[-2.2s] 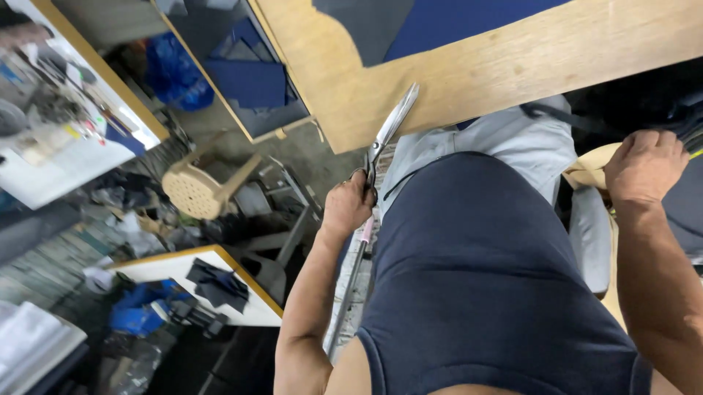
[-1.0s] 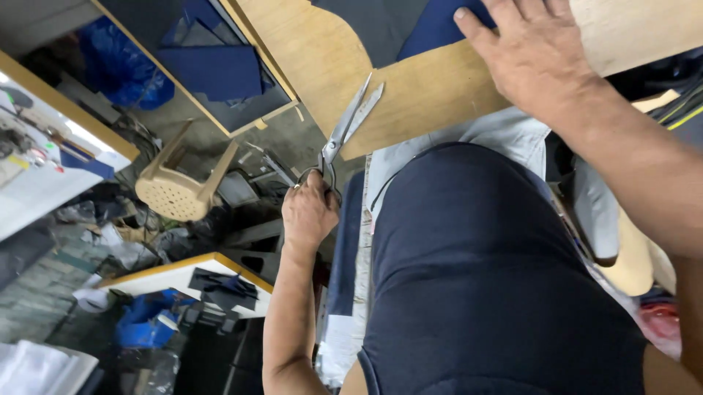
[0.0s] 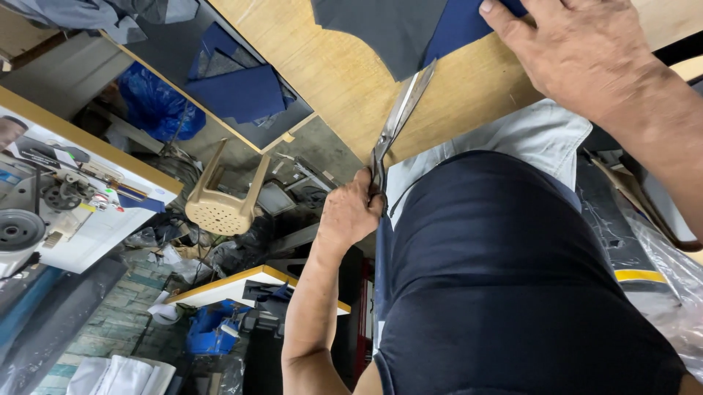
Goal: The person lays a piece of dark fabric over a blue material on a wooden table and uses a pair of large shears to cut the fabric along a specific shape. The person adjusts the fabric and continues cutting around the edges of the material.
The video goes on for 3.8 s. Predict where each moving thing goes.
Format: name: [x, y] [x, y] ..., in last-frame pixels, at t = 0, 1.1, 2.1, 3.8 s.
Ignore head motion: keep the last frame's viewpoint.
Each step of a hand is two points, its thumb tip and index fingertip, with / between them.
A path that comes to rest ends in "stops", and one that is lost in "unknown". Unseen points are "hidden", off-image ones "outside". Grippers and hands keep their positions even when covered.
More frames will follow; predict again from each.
large metal shears: [387, 136] [396, 128] [409, 100] [437, 46]
left hand: [374, 198]/[368, 188] [380, 192]/[391, 185] [390, 169]/[400, 168] [417, 131]/[422, 126]
right hand: [525, 41]/[489, 5] [526, 35]/[491, 5] [540, 37]/[488, 2] outside

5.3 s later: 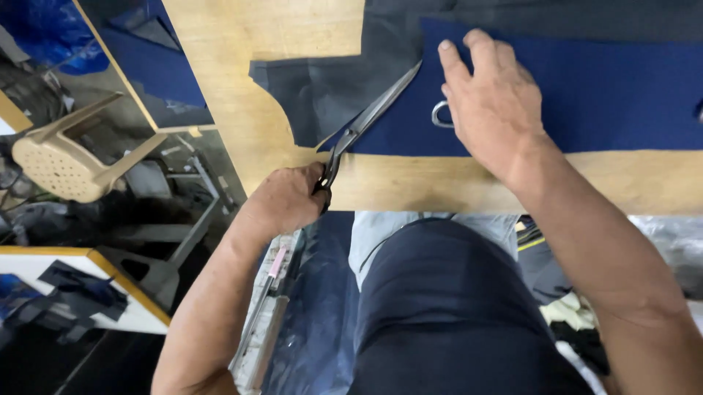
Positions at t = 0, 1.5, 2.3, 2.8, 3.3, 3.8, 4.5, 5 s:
large metal shears: [351, 134] [387, 150] [409, 156] [424, 154] [435, 155] [458, 146] [466, 134] [469, 126]
left hand: [322, 193]/[319, 183] [375, 215]/[370, 213] [408, 218]/[406, 223] [429, 220]/[427, 225] [448, 221]/[447, 226] [480, 212]/[491, 212] [491, 203]/[502, 202] [496, 189]/[507, 173]
right hand: [449, 85]/[449, 46] [461, 86]/[451, 52] [464, 87]/[453, 55] [466, 88]/[454, 53] [465, 84]/[454, 43] [468, 82]/[455, 40] stops

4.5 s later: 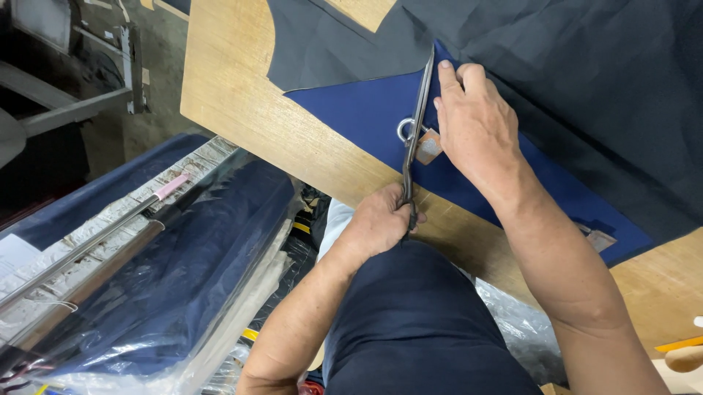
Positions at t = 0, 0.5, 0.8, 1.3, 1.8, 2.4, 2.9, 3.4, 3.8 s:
large metal shears: [413, 144] [418, 140] [393, 131] [324, 30] outside outside outside outside outside
left hand: [403, 210]/[412, 213] [412, 201]/[425, 194] [373, 191]/[388, 186] [245, 50]/[265, 67] outside outside outside outside outside
right hand: [438, 101]/[447, 62] [440, 103]/[449, 63] [438, 101]/[449, 59] [387, 105]/[440, 54] [381, 103]/[443, 49] [381, 102]/[440, 50] [383, 100]/[444, 49] [388, 103]/[442, 64] [398, 104]/[443, 65]

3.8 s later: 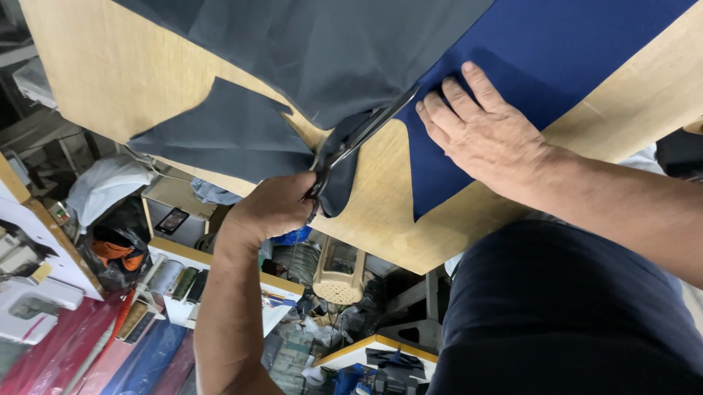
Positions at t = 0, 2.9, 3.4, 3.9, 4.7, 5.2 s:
large metal shears: [346, 149] [418, 103] [440, 81] [466, 55] outside outside
left hand: [309, 204]/[306, 210] [399, 165]/[403, 160] [418, 148]/[425, 140] [443, 128]/[453, 125] [493, 77]/[494, 72] [525, 38]/[530, 54]

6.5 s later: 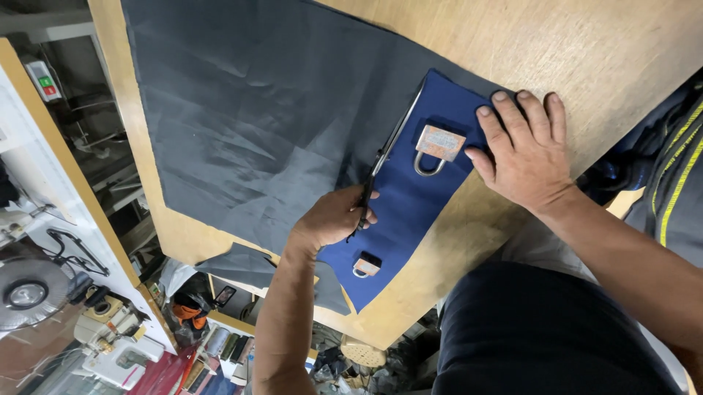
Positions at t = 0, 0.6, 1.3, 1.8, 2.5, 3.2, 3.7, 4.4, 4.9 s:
large metal shears: [380, 157] [401, 168] [450, 279] [494, 239] [537, 243] [560, 165] [553, 159] [531, 145] [506, 141]
narrow dark fabric strip: hidden hidden [442, 146] [442, 146] [462, 152] [470, 142] [469, 133] [460, 121] [450, 112]
left hand: [363, 212]/[378, 204] [384, 224]/[397, 214] [462, 311]/[452, 305] [538, 272]/[515, 265] [598, 274]/[590, 273] [645, 198]/[650, 176] [640, 192]/[657, 171] [624, 175]/[629, 152] [596, 167]/[617, 155]
right hand: [467, 151]/[482, 108] [466, 160]/[481, 118] [487, 133]/[475, 100] [467, 45]/[468, 28] [507, 109]/[511, 102] [530, 102]/[522, 103] [532, 100]/[526, 104] [528, 98]/[528, 103] [522, 99]/[529, 100]

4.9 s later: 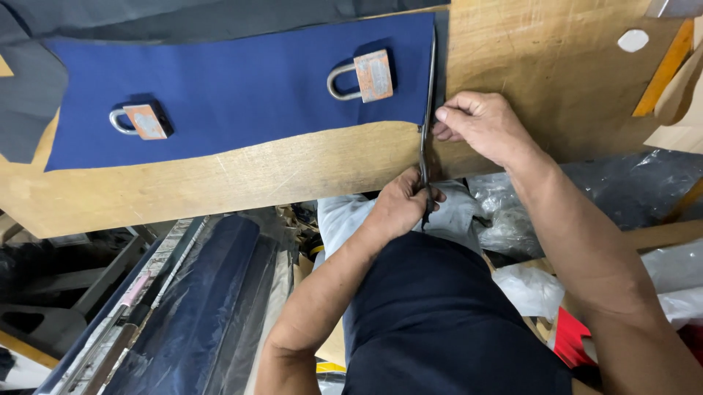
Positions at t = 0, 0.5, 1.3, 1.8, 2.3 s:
large metal shears: [425, 128] [424, 129] [426, 135] [469, 95] [442, 96]
narrow dark fabric strip: [440, 66] [443, 69] [514, 100] hidden hidden
left hand: [432, 191]/[443, 192] [433, 183]/[439, 188] [413, 188]/[410, 178] [447, 133]/[455, 130] [145, 140]/[137, 101]
right hand: [438, 112]/[436, 118] [439, 113]/[438, 117] [542, 123]/[555, 136] [522, 134]/[540, 147] [346, 106]/[373, 51]

